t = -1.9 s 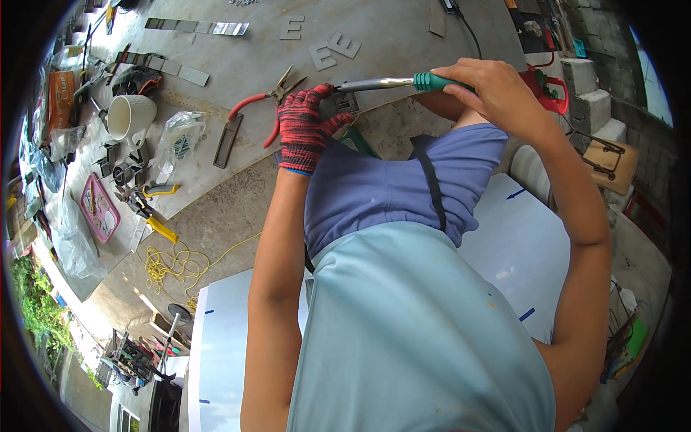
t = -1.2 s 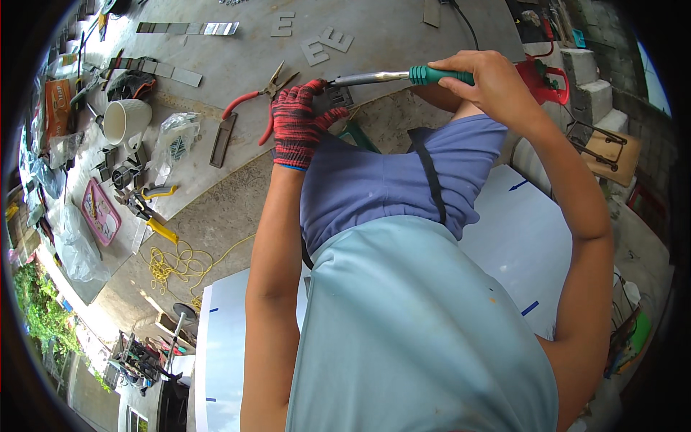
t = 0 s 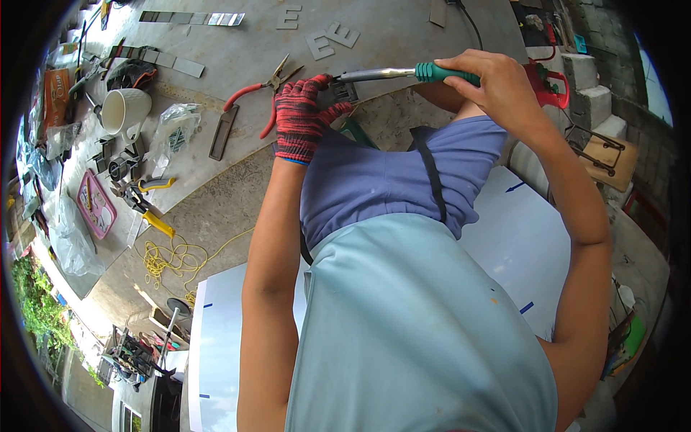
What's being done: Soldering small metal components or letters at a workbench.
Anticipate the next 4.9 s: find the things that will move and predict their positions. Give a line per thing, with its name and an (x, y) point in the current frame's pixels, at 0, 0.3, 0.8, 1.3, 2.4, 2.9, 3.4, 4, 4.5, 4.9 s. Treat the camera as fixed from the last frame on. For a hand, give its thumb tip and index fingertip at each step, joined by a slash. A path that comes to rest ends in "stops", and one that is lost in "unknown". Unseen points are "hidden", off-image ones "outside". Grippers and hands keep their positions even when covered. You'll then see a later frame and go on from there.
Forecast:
green-handled soldering iron: (413, 72) (417, 72) (421, 74) (421, 64) (447, 42) (455, 51) (512, 24) (521, 12) outside outside
left hand: (348, 108)/(328, 80) (348, 108)/(328, 80) (346, 108)/(328, 78) (342, 110)/(331, 83) (338, 114)/(327, 87) (340, 114)/(328, 87) (342, 121)/(332, 92) (342, 126)/(333, 95) (337, 123)/(327, 95) (341, 117)/(332, 88)
right hand: (452, 80)/(444, 63) (453, 79)/(443, 62) (452, 81)/(444, 64) (448, 85)/(445, 69) (450, 87)/(446, 72) (483, 84)/(474, 67) (530, 68)/(530, 50) (532, 57)/(538, 41) (536, 18)/(543, 8) outside

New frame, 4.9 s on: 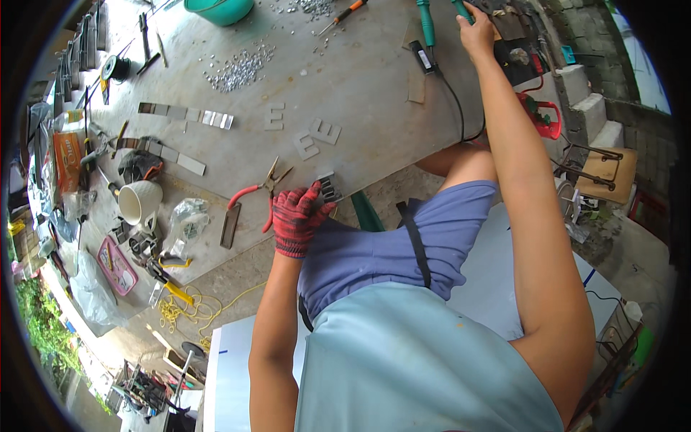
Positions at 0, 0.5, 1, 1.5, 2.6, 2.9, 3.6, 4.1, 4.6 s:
green-handled soldering iron: (460, 6) (453, 35) (462, 61) stops
three-dimensional metal letter E: (328, 188) (327, 194) (327, 188) (325, 184) (368, 211) (365, 215) (359, 219) (358, 237) (356, 237)
left hand: (330, 205)/(318, 183) (330, 211)/(317, 187) (330, 206)/(316, 184) (329, 202)/(307, 175) (372, 242)/(354, 219) (371, 243)/(351, 214) (361, 238)/(353, 211) (357, 246)/(349, 219) (355, 247)/(347, 221)
right hand: (458, 12)/(463, 2) (458, 16)/(467, 10) (347, 187)/(353, 183) (336, 184)/(344, 185) (380, 212)/(379, 208) (378, 217)/(381, 215) (380, 234)/(385, 225) (379, 246)/(381, 240) (376, 245)/(378, 239)

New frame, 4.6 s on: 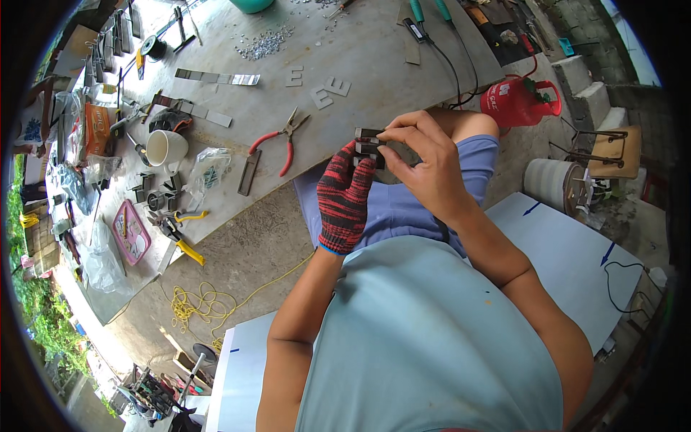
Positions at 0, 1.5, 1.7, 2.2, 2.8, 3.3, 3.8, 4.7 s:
three-dimensional metal letter E: (369, 147) (339, 153) (302, 157) (259, 174) (278, 159) (298, 150) (306, 156) (315, 157)
red-handled needle-nose pliers: (288, 130) (288, 130) (288, 130) (288, 131) (324, 117) (360, 159) stops
left hand: (369, 162)/(362, 142) (327, 163)/(335, 148) (291, 169)/(300, 153) (246, 192)/(259, 167) (273, 171)/(263, 158) (303, 165)/(280, 151) (315, 171)/(288, 151) (325, 171)/(296, 152)
right hand: (387, 150)/(388, 136) (388, 126)/(387, 119) (343, 140)/(347, 135) (289, 146)/(303, 144) (327, 120)/(327, 124) (369, 169)/(381, 155) (368, 173)/(378, 155) (377, 170)/(389, 152)

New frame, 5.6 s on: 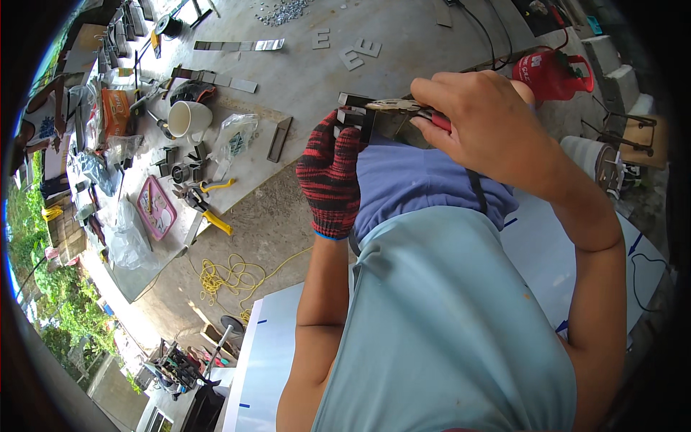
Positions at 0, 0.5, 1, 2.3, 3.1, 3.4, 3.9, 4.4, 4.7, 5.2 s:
three-dimensional metal letter E: (355, 116) (351, 118) (349, 117) (354, 121) (356, 119) (361, 120) (352, 102) (345, 88) stops
red-handled needle-nose pliers: (412, 107) (402, 113) (410, 118) (405, 125) (410, 112) (408, 114) (397, 96) (383, 77) (337, 92) (293, 106)
left hand: (346, 125)/(341, 111) (348, 129)/(337, 114) (357, 131)/(326, 115) (365, 137)/(334, 119) (357, 132)/(340, 116) (356, 132)/(345, 116) (344, 107)/(345, 99) (341, 102)/(319, 89) (364, 137)/(338, 105) (313, 124)/(296, 100)
right hand: (421, 121)/(435, 105) (417, 126)/(430, 111) (424, 133)/(439, 118) (422, 132)/(437, 120) (422, 118)/(431, 101) (425, 124)/(430, 108) (404, 106)/(415, 94) (376, 95)/(376, 95) (341, 105)/(337, 108) (345, 108)/(342, 90)

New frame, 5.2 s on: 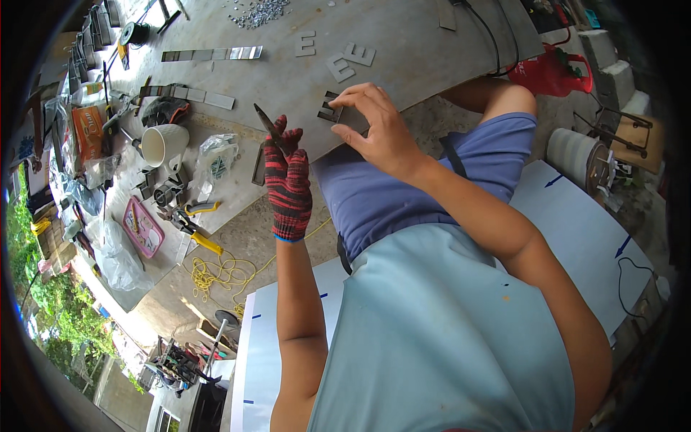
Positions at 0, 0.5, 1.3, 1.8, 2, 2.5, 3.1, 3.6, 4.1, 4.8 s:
red-handled needle-nose pliers: (276, 135) (294, 121) (294, 112) (303, 116) (302, 114) (304, 118) (303, 115) (304, 114) (301, 115) (298, 116)
left hand: (300, 151)/(279, 119) (288, 143)/(283, 111) (292, 129)/(284, 108) (298, 129)/(292, 111) (297, 130)/(292, 110) (302, 130)/(298, 113) (299, 123)/(294, 114) (296, 125)/(298, 113) (299, 125)/(291, 121) (297, 124)/(289, 119)
right hand: (334, 131)/(332, 110) (345, 122)/(341, 94) (353, 114)/(339, 94) stops

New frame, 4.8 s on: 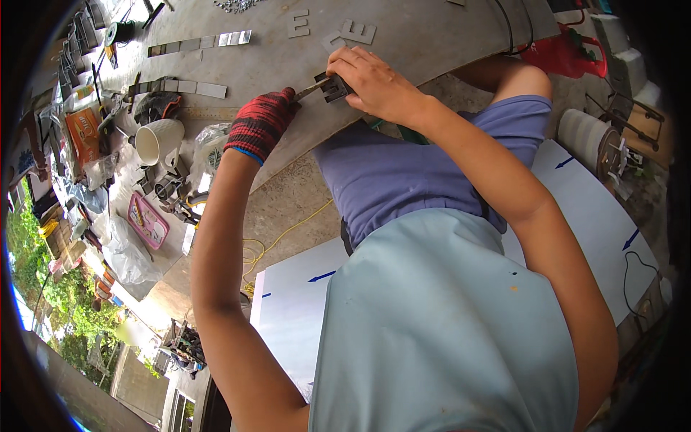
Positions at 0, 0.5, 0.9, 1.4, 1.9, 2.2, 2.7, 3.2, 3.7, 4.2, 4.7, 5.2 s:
red-handled needle-nose pliers: (296, 97) (299, 96) (297, 97) (287, 107) (299, 99) (298, 101) (288, 106) (296, 100) (279, 96) (245, 112) stops
left hand: (296, 106)/(287, 101) (300, 105)/(291, 101) (297, 107)/(289, 102) (290, 114)/(282, 110) (305, 109)/(297, 105) (302, 109)/(295, 104) (288, 121)/(282, 113) (297, 113)/(285, 94) (288, 109)/(271, 97) (312, 86)/(303, 71) (327, 78)/(318, 74) (326, 79)/(318, 76)

